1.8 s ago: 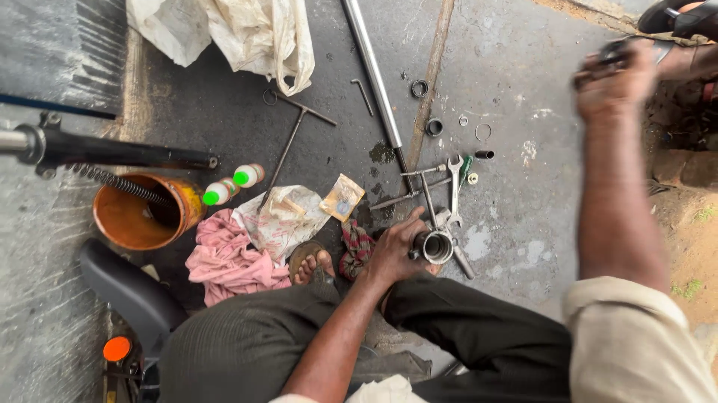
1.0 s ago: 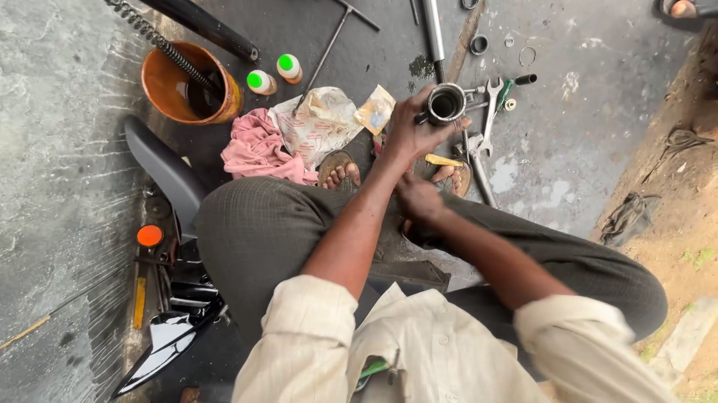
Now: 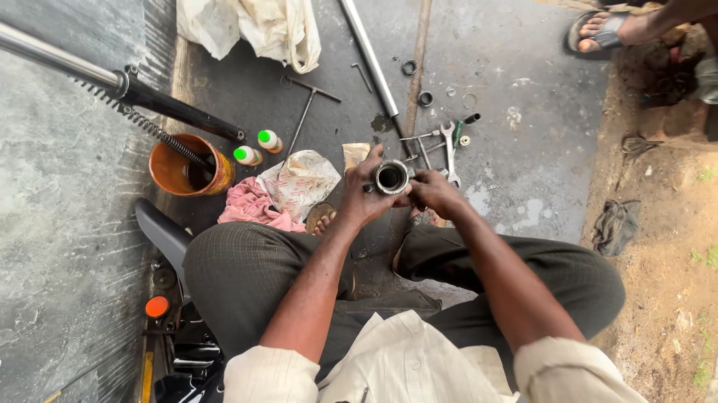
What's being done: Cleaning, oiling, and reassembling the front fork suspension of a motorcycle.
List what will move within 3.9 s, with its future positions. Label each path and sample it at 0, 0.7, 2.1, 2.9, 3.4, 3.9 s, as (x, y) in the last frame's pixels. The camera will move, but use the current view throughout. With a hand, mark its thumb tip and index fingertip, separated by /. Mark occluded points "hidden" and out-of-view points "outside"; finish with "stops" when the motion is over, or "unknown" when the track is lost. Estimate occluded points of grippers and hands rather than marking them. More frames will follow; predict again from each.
black outer fork tube: (390, 179) (413, 190) (402, 185) (393, 183) (395, 183) (386, 179)
black rubber oil seal: hidden hidden (438, 208) (456, 205) (465, 201) (475, 196)
red checked rag: hidden (438, 171) (431, 184) (426, 183) (428, 192) (415, 176)
left hand: (409, 185)/(391, 164) (429, 203)/(424, 186) (426, 207)/(418, 183) (416, 196)/(408, 182) (425, 205)/(418, 188) (407, 189)/(399, 175)
right hand: (404, 185)/(403, 187) (451, 185)/(435, 191) (443, 219)/(448, 186) (456, 206)/(452, 181) (442, 192)/(433, 175) (487, 193)/(465, 172)

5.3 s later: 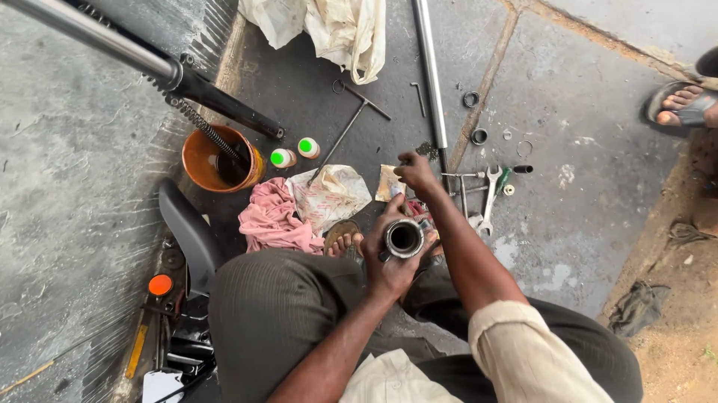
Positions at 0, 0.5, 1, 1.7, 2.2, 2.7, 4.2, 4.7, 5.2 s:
black outer fork tube: (404, 238) (413, 205) (411, 191) (435, 126) (413, 111) (419, 104) (384, 130) stops
assembled chrome and black fork leg: (177, 76) (177, 76) (177, 76) (177, 76) (177, 76) (177, 76) (193, 77) (219, 48) hidden
left hand: (435, 239)/(412, 221) (444, 207)/(419, 191) (445, 192)/(417, 159) (494, 243)/(503, 192) (508, 227)/(508, 191) (503, 205)/(500, 168) outside outside unknown
right hand: (398, 170)/(400, 159) (378, 137)/(378, 120) (407, 212)/(396, 195) (438, 145)/(443, 133) (411, 132)/(421, 117) (425, 134)/(439, 114) (398, 198)/(398, 193) (438, 214)/(435, 205) (494, 241)/(528, 202)

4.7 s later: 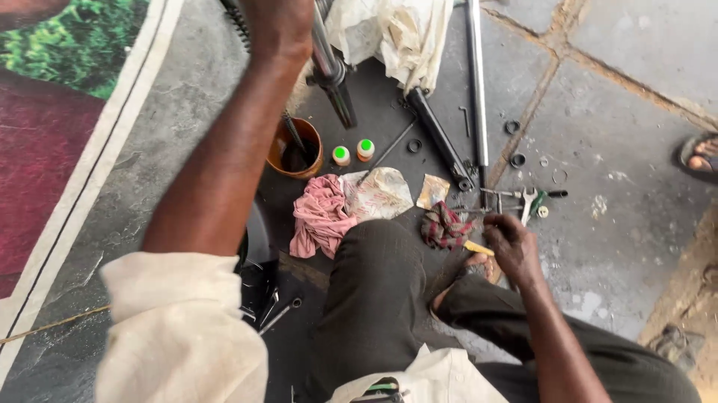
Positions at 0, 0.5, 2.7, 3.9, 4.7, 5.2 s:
black rubber oil seal: (413, 146) hidden hidden (413, 216) hidden hidden
assembled chrome and black fork leg: (325, 65) hidden outside (519, 402) (527, 398) (556, 340)
small tan packet: (433, 191) (433, 191) (433, 191) (433, 191) (397, 202) (416, 185)
right hand: (490, 228)/(487, 220) (558, 241)/(592, 211) outside outside outside (701, 401)/outside

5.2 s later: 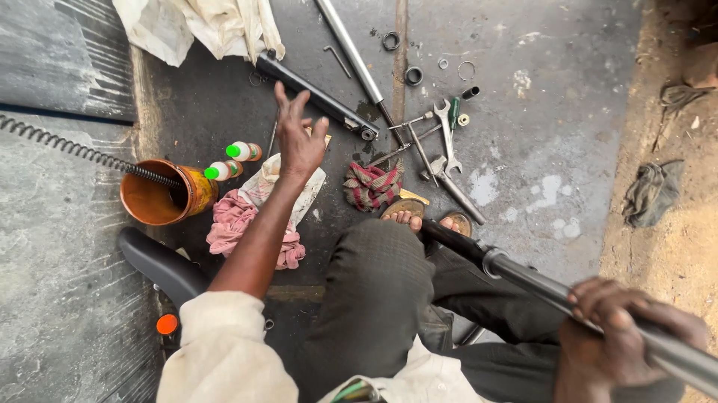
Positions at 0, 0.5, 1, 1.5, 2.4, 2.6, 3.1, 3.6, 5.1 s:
assembled chrome and black fork leg: (496, 263) (517, 334) outside (685, 366) (497, 304) (467, 325) (435, 266) (422, 259) (516, 271)
green-handled screwdriver: (453, 112) (453, 112) (453, 112) (453, 112) (453, 112) (453, 112) (469, 134) (489, 162) (490, 289)
left hand: (323, 121)/(306, 91) outside outside outside (587, 239)/(546, 233) (483, 273)/(461, 254) (400, 263)/(374, 248) (427, 188)/(422, 187) (628, 250)/(593, 215)
right hand: (625, 303)/(638, 308) (523, 309)/(530, 301) (510, 292)/(520, 274) (487, 270)/(500, 265) (506, 221)/(513, 208) (487, 207)/(486, 200) (442, 156)/(448, 149) (505, 161)/(505, 153) (486, 312)/(493, 279)

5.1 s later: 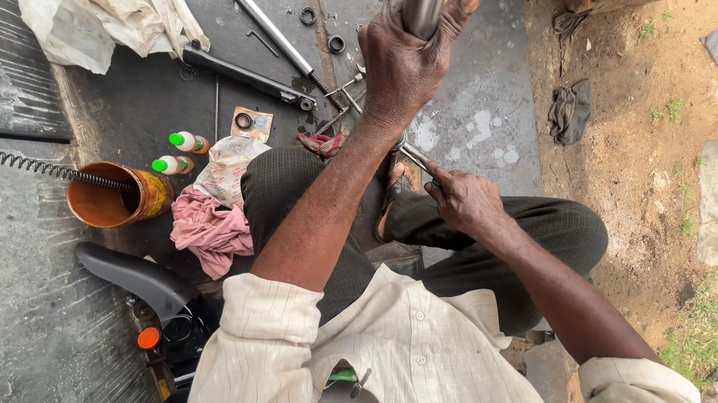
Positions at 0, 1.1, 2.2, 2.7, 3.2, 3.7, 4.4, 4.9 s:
assembled chrome and black fork leg: (406, 95) (404, 103) (400, 95) (400, 95) (406, 99) (410, 97) (421, 109) (413, 113)
green-handled screwdriver: (424, 167) (425, 161) (425, 144) (431, 146) (431, 143) (437, 139) (529, 144) (467, 162)
left hand: (459, 25)/(440, 26) (437, 116)/(419, 122) (427, 87)/(420, 98) (429, 82)/(422, 99) (435, 85)/(430, 99) (436, 80)/(428, 93) (448, 99)/(425, 123) (441, 88)/(431, 100)
right hand: (427, 188)/(427, 162) (426, 181)/(425, 162) (422, 167)/(422, 138) (429, 164)/(428, 141) (433, 163)/(432, 141) (433, 153)/(431, 140) (514, 155)/(527, 132) (460, 178)/(465, 156)

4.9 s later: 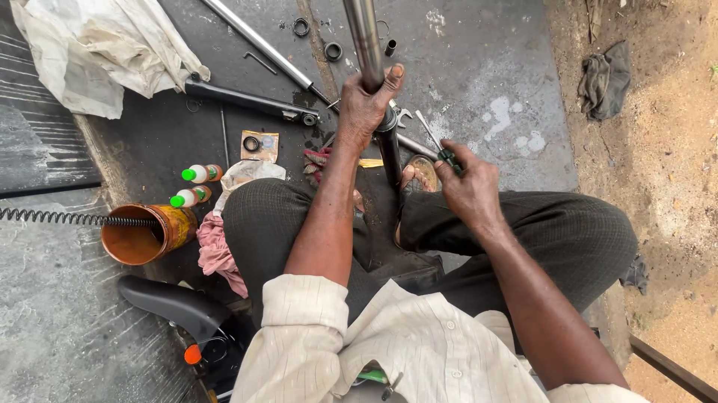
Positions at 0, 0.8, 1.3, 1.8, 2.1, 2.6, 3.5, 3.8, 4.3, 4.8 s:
assembled chrome and black fork leg: (379, 103) (407, 102) (383, 175) (389, 170) (391, 170) (398, 174) (398, 115) (423, 137) (407, 210) (405, 212)
green-handled screwdriver: (441, 149) (479, 78) (423, 159) (432, 162) (423, 175) (430, 180) (488, 97) hidden hidden hidden
left hand: (402, 72)/(397, 86) (315, 38)/(338, 59) (319, 152)/(338, 162) (355, 149)/(351, 158) (356, 151)/(350, 164) (362, 153)/(354, 162) (430, 110)/(424, 112) (459, 161)/(460, 134) (571, 308)/(542, 266) (594, 295)/(563, 190)
right hand: (438, 165)/(442, 141) (466, 88)/(470, 91) (413, 166)/(425, 161) (426, 172)/(436, 166) (421, 184)/(429, 178) (432, 190)/(438, 182) (462, 109)/(458, 97) (401, 177)/(401, 157) (365, 200)/(372, 181) (370, 187)/(382, 155)

